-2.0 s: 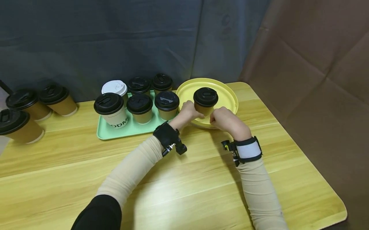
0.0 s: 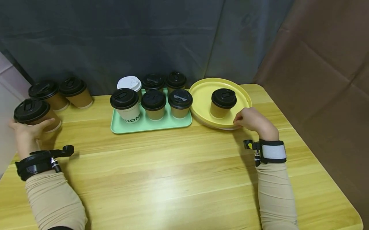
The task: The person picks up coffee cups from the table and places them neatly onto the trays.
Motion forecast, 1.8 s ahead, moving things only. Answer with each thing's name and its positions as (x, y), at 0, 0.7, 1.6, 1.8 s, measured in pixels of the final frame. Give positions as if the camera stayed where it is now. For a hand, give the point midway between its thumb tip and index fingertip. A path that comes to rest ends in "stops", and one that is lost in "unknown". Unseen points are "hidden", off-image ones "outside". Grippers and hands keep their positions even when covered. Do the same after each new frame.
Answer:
brown paper cup with black lid: (37, 115) (38, 114) (32, 82) hidden
left hand: (34, 119) (46, 116) (46, 78) unknown

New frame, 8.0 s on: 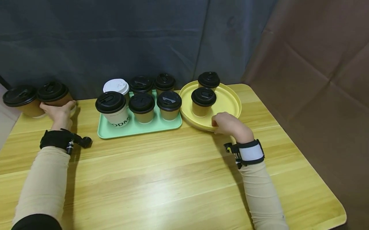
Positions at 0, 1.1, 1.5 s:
brown paper cup with black lid: (56, 96) (46, 89) (70, 61)
left hand: (64, 98) (49, 93) (77, 64)

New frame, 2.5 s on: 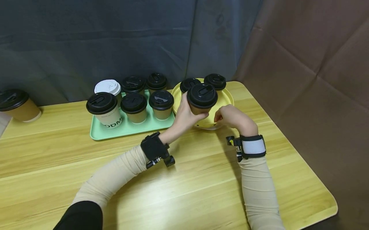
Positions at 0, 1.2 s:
left hand: (203, 102) (202, 112)

